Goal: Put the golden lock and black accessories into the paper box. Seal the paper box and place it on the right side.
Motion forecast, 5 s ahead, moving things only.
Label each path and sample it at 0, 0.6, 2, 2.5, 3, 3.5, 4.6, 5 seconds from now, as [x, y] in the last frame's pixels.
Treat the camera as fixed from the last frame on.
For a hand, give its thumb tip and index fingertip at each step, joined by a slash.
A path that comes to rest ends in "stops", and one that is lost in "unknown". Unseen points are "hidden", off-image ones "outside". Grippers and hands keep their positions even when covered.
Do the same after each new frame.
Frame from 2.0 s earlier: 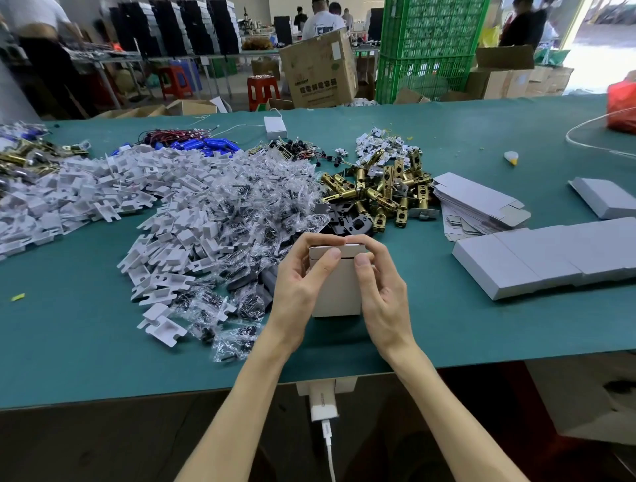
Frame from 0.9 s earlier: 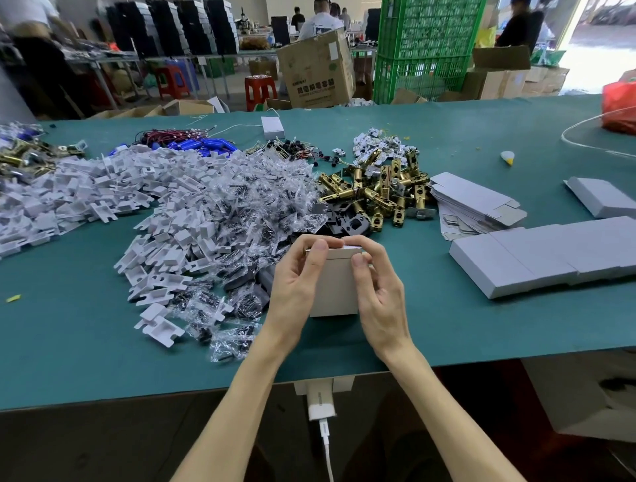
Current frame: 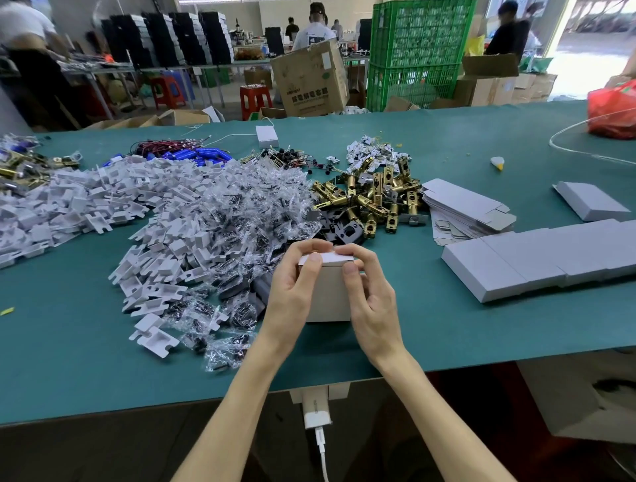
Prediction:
white paper box: [328, 288] [325, 288] [326, 282] [336, 277] [413, 284] [449, 277] [483, 271] [471, 261]
left hand: [317, 254]/[329, 247] [317, 256]/[326, 251] [315, 271]/[311, 256] [308, 283]/[323, 266] [317, 296]/[341, 292] [315, 296]/[338, 294] stops
right hand: [350, 261]/[340, 248] [335, 275]/[330, 257] [333, 277]/[348, 232] [318, 288]/[342, 236] [374, 276]/[375, 241] [382, 253]/[393, 236] [410, 262]/[414, 240] [432, 214]/[444, 198]

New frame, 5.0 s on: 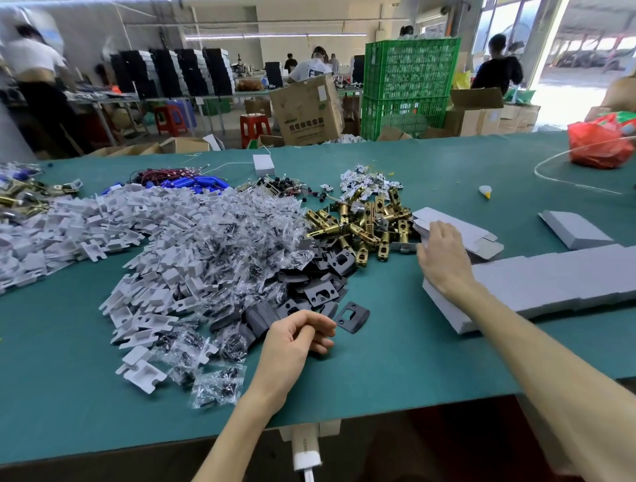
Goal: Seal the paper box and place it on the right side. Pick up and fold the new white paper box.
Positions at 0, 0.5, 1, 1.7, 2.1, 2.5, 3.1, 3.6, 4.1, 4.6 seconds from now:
white paper box: [460, 231] [448, 228] [371, 223] [313, 278] [314, 289] [306, 281] stops
left hand: [306, 328]/[330, 327] [306, 328]/[331, 328] [328, 305]/[331, 296] [307, 258]/[324, 267] [282, 257]/[325, 267] [276, 256]/[322, 263] [291, 258]/[324, 259] stops
right hand: [422, 243]/[433, 227] [453, 249]/[445, 243] [399, 238]/[394, 229] [340, 275]/[317, 265] [354, 273]/[340, 276] [325, 307]/[324, 270] [328, 308]/[327, 260] [332, 296]/[325, 261] stops

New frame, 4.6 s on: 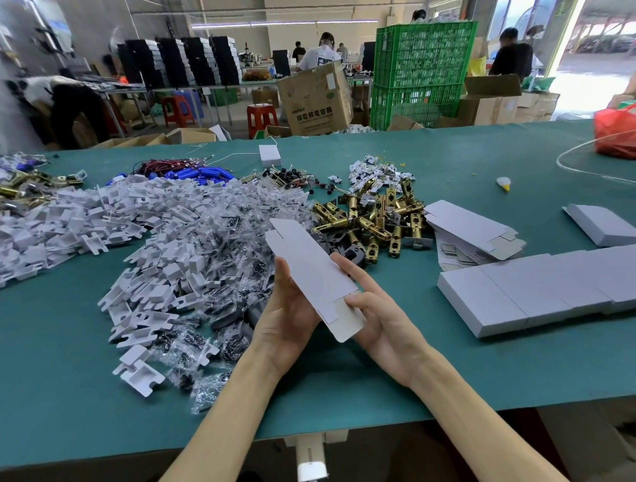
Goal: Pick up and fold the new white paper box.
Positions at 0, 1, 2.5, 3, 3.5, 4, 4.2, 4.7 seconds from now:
white paper box: [314, 278] [321, 297] [343, 298] [343, 304] [339, 324] [335, 330] [334, 331] [352, 344]
left hand: [298, 258]/[330, 254] [327, 269]/[328, 275] [322, 275]/[333, 273] [328, 275]/[315, 248] [327, 278]/[329, 270] [327, 280]/[319, 268] [325, 278]/[323, 264] [327, 278]/[337, 282]
right hand: [342, 298]/[334, 259] [359, 289]/[324, 273] [364, 278]/[350, 268] [365, 273]/[371, 244] [357, 284]/[354, 267] [361, 284]/[354, 277] [360, 285]/[367, 265] [353, 287]/[351, 273]

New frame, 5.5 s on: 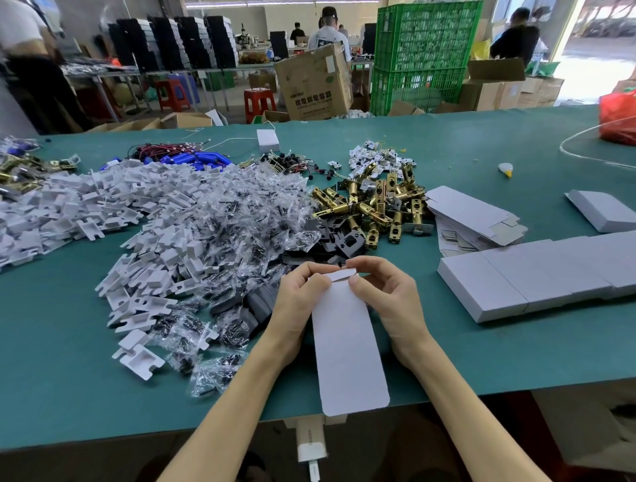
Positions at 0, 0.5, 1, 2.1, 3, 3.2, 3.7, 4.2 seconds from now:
white paper box: [347, 334] [360, 338] [364, 337] [359, 343] [366, 330] stops
left hand: [330, 280]/[339, 275] [335, 277]/[339, 276] [341, 273]/[346, 272] [348, 275]/[333, 289] [356, 282]/[354, 265] stops
right hand: [352, 278]/[349, 266] [353, 278]/[349, 265] [360, 273]/[356, 268] [349, 275]/[350, 273] [367, 263]/[368, 269] stops

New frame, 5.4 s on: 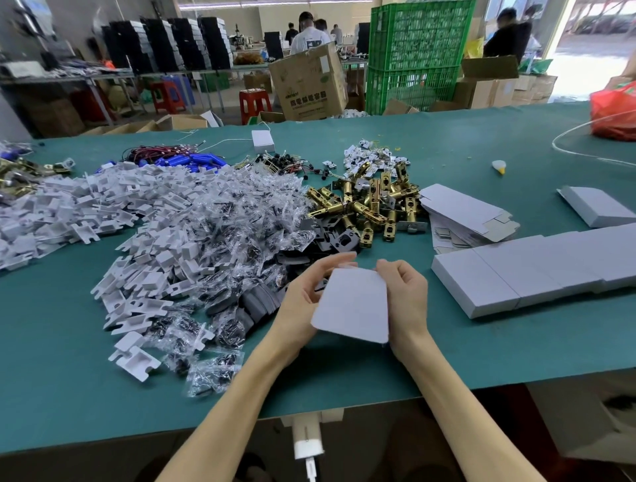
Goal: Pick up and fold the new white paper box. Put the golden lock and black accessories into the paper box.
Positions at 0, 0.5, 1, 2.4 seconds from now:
white paper box: [354, 303] [345, 257] [328, 263] [350, 279]
left hand: [353, 293]/[350, 257] [354, 285]/[346, 265] [347, 285]/[337, 268] [358, 302]/[352, 277]
right hand: [379, 263]/[382, 279] [370, 257]/[366, 273] [354, 246]/[361, 226] [348, 183]/[350, 197]

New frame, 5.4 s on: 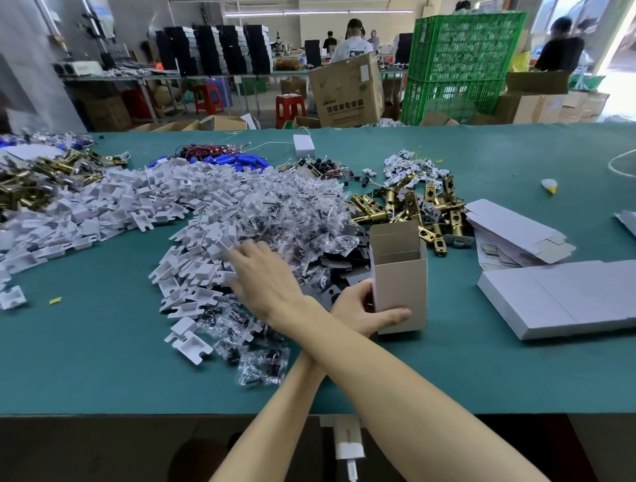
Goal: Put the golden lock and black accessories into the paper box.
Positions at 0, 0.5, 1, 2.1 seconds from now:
white paper box: hidden hidden [413, 273] [401, 289]
small clear bag of black accessories: hidden [236, 260] [343, 239] hidden
right hand: [227, 272]/[226, 250] [244, 264]/[240, 266] [333, 239]/[337, 235] [413, 247]/[411, 250]

